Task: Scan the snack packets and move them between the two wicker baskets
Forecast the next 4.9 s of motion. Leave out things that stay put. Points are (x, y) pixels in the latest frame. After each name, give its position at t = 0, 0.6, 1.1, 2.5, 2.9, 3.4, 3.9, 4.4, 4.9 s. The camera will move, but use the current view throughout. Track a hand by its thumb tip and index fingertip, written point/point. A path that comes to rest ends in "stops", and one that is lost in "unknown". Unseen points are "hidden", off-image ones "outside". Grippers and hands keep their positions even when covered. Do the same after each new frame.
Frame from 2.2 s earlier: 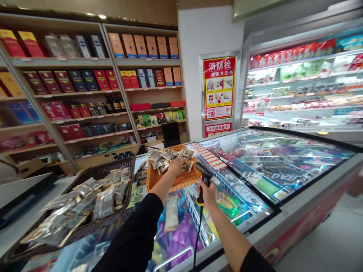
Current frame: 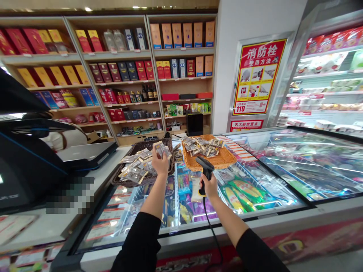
black handheld barcode scanner: (206, 170) (227, 161) (232, 161) (228, 162) (231, 163) (219, 161) (198, 169) stops
clear snack packet: hidden hidden hidden hidden hidden (174, 146) (177, 153) (170, 148) (174, 152)
left hand: (163, 153)/(153, 145) (188, 153)/(191, 146) (196, 153)/(195, 151) (202, 157)/(203, 152) unknown
right hand: (201, 173)/(204, 176) (221, 164)/(224, 168) (227, 162)/(229, 165) (223, 163)/(226, 166) (225, 164)/(228, 167) (214, 165)/(217, 167) (196, 177)/(196, 175) unknown

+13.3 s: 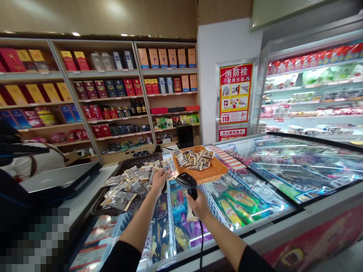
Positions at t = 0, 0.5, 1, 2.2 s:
black handheld barcode scanner: (189, 186) (196, 184) (210, 180) (196, 182)
clear snack packet: (170, 168) (166, 165) (161, 156) hidden
left hand: (170, 170)/(166, 176) (167, 168)/(165, 166) (164, 161)/(162, 153) (176, 163)/(175, 165)
right hand: (187, 194)/(187, 192) (193, 189)/(195, 192) (206, 181)/(208, 186) (191, 191)/(192, 192)

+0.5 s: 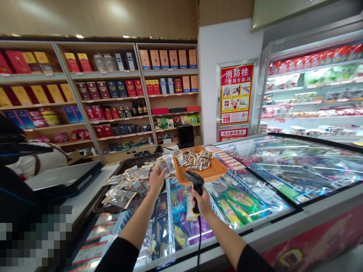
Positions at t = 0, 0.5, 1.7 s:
black handheld barcode scanner: (196, 184) (209, 180) (196, 182)
clear snack packet: (166, 165) (161, 156) hidden
left hand: (167, 168)/(165, 166) (164, 161)/(162, 153) (176, 163)/(175, 165)
right hand: (192, 189)/(194, 192) (205, 182)/(207, 186) (190, 191)/(191, 192)

